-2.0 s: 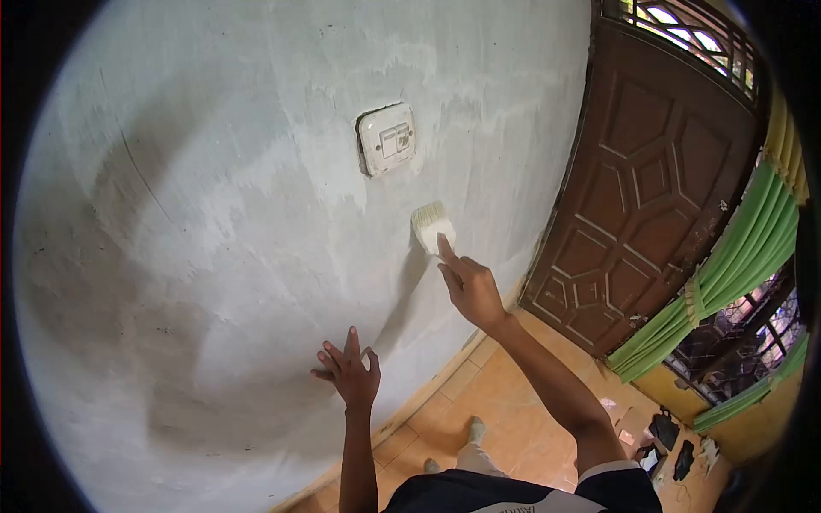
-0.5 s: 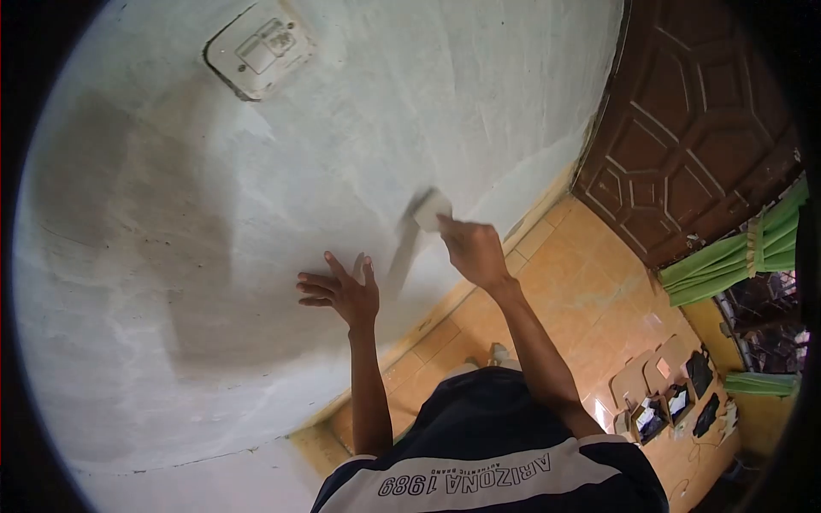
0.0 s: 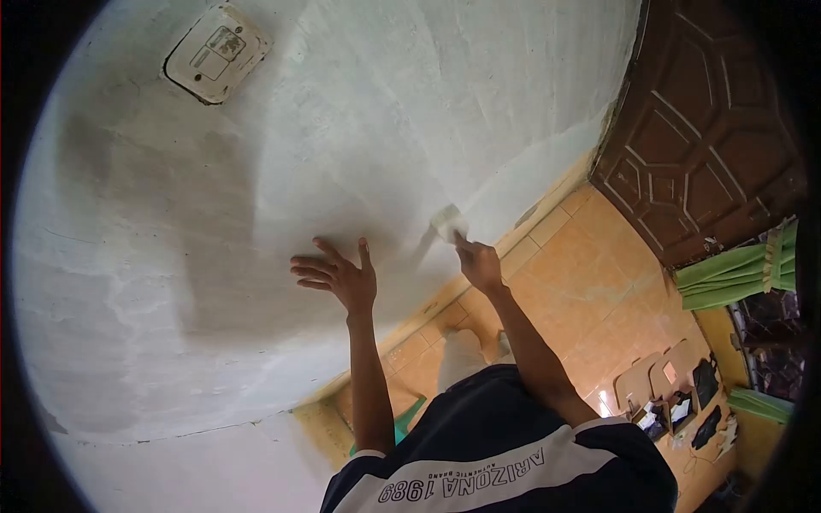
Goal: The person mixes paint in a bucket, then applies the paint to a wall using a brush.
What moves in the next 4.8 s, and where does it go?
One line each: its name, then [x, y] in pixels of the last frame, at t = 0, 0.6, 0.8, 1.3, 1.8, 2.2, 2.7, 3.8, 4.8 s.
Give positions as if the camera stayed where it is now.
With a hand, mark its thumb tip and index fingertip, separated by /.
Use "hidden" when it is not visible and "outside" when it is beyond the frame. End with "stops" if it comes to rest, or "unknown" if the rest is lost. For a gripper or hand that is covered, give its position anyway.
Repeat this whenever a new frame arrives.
white paintbrush: [452, 227] [430, 194] [461, 241] [425, 194] [441, 218] [447, 221] [440, 186] [443, 224] [436, 256]
left hand: [364, 242]/[311, 239] [391, 254]/[344, 244] [393, 252]/[344, 244] [392, 250]/[344, 244] [385, 248]/[345, 244] [386, 249]/[344, 244] [385, 248]/[345, 243] [385, 252]/[347, 243] [360, 287]/[322, 273]
right hand: [460, 245]/[454, 229] [445, 223]/[440, 198] [464, 251]/[458, 237] [444, 226]/[438, 198] [454, 236]/[448, 218] [459, 243]/[456, 221] [452, 224]/[449, 193] [452, 243]/[446, 223] [443, 265]/[439, 255]

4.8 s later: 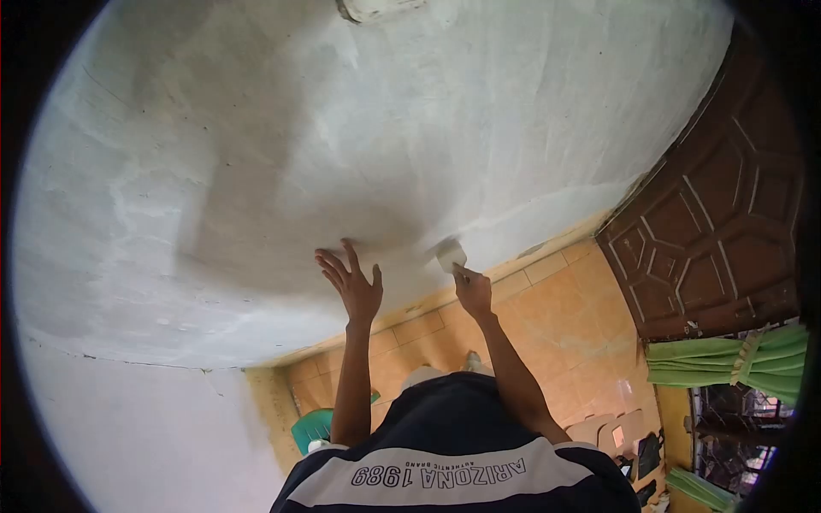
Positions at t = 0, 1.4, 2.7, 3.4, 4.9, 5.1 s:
white paintbrush: [453, 259] [393, 225] [391, 256] [398, 249] [379, 210] [394, 253]
left hand: [374, 266]/[343, 239] [354, 283]/[327, 256] [341, 283]/[315, 258] stops
right hand: [457, 270]/[455, 260] [399, 257]/[407, 234] [396, 275]/[406, 259] [404, 272]/[407, 249] [384, 250]/[383, 220] [402, 275]/[401, 250]

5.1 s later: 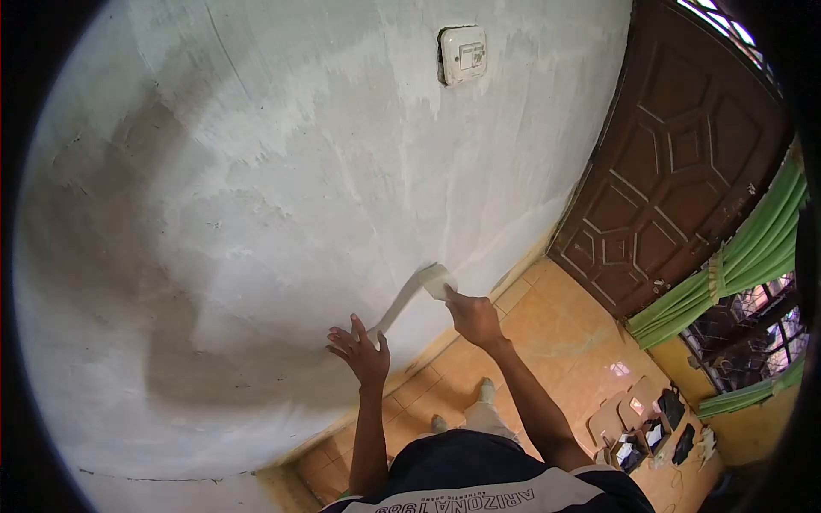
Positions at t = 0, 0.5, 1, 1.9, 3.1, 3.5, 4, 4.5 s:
white paintbrush: [440, 283] [437, 224] [444, 223] [447, 202] [432, 131] [433, 206] [437, 300] [430, 178]
right hand: [451, 300]/[446, 278] [450, 258]/[447, 229] [465, 250]/[455, 227] [467, 244]/[461, 215] [461, 178]/[450, 141] [447, 247]/[443, 211] [449, 312]/[441, 297] [453, 221]/[445, 186]

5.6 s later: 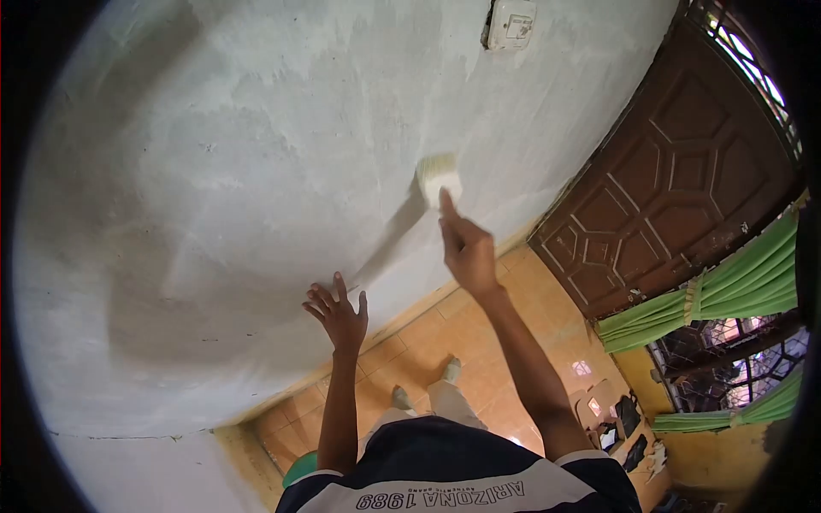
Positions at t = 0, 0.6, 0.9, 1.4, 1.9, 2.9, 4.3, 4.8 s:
white paintbrush: [441, 185] [431, 312] [449, 354] [478, 393] [436, 407] outside [315, 493] outside
small white paint bucket: hidden [328, 496] [328, 496] [328, 496] [328, 496] [328, 496] [320, 501] outside
left hand: [360, 293]/[334, 273] [367, 350]/[345, 323] [399, 389]/[367, 368] [435, 442]/[399, 434] [392, 478]/[355, 480] outside outside outside
right hand: [446, 225]/[447, 195] [445, 327]/[442, 312] [461, 361]/[455, 351] [491, 398]/[481, 392] [451, 411]/[440, 402] outside/[314, 512] [317, 490]/[314, 485] outside

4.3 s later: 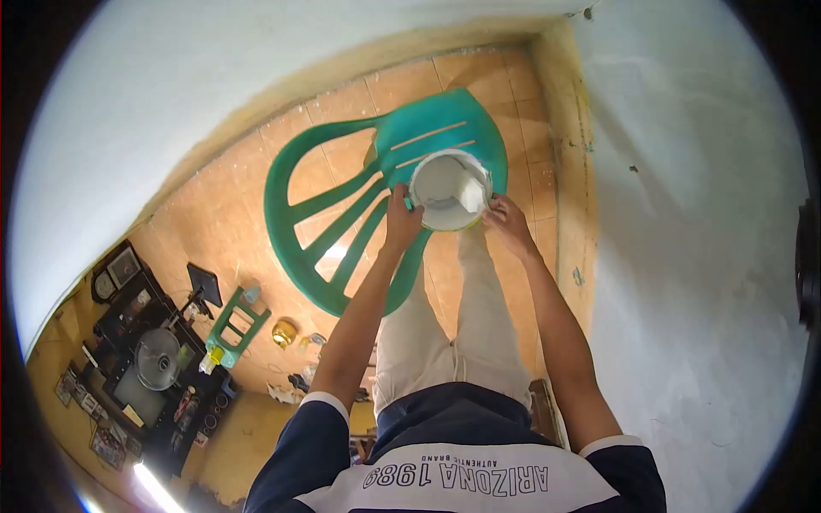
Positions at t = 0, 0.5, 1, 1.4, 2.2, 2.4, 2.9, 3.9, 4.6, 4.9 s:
white paintbrush: [473, 196] [516, 261] [542, 423] [528, 491] outside [485, 512] [524, 498] [526, 475] [530, 471] [546, 468]
small white paint bucket: [450, 190] [470, 235] [509, 415] [505, 472] [485, 465] [484, 462] [513, 455] [528, 471] [528, 456] [530, 453]
left hand: [421, 207]/[406, 190] [408, 254]/[392, 216] [469, 436]/[487, 415] [493, 483]/[529, 442] [488, 479]/[494, 463] [491, 474]/[502, 456] [535, 450]/[536, 447] [580, 471]/[554, 462] [581, 462]/[553, 450] [580, 461]/[555, 447]
right hand: [483, 211]/[487, 199] [519, 303]/[521, 301] [522, 445]/[524, 438] [506, 500]/[511, 496] outside outside [508, 508]/[518, 502] [509, 487]/[512, 483] [514, 482]/[520, 476] [523, 480]/[529, 475]

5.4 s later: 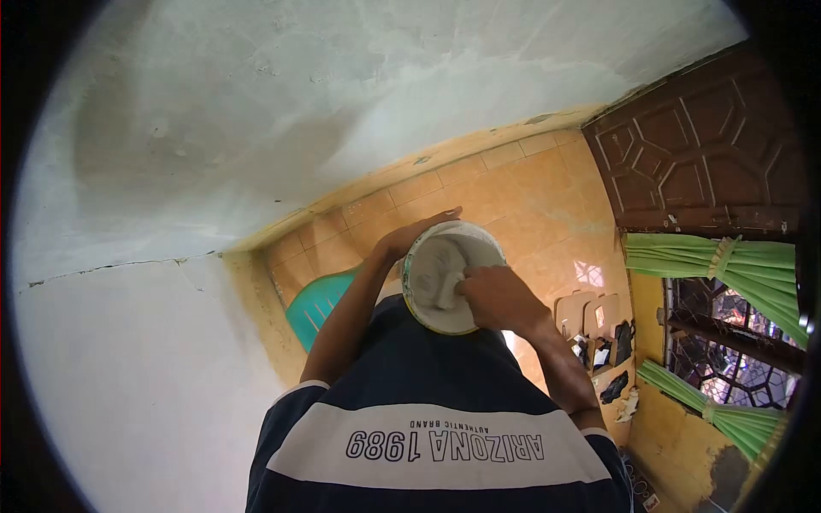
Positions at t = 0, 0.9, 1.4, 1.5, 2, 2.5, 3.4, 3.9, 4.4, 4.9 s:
white paintbrush: [452, 287] [438, 275] [446, 298] [440, 284] [455, 289] [437, 261] [444, 267] [430, 290] [455, 302] [434, 275]
small white paint bucket: [454, 277] [455, 288] [446, 287] [447, 286] [446, 284] [446, 285] [448, 286] [447, 285] [447, 290] [448, 294]
left hand: [450, 210]/[464, 229] [455, 242]/[469, 231] [439, 239]/[454, 225] [440, 239]/[456, 225] [438, 236]/[454, 224] [442, 240]/[457, 224] [444, 240]/[456, 224] [443, 235]/[453, 226] [442, 241]/[452, 232] [447, 246]/[457, 234]
right hand: [478, 299]/[473, 295] [452, 295]/[438, 290] [466, 311]/[464, 306] [453, 309]/[448, 305] [474, 298]/[473, 295] [454, 285]/[436, 272] [465, 282]/[448, 270] [448, 307]/[427, 302] [477, 311]/[473, 307] [452, 297]/[439, 292]

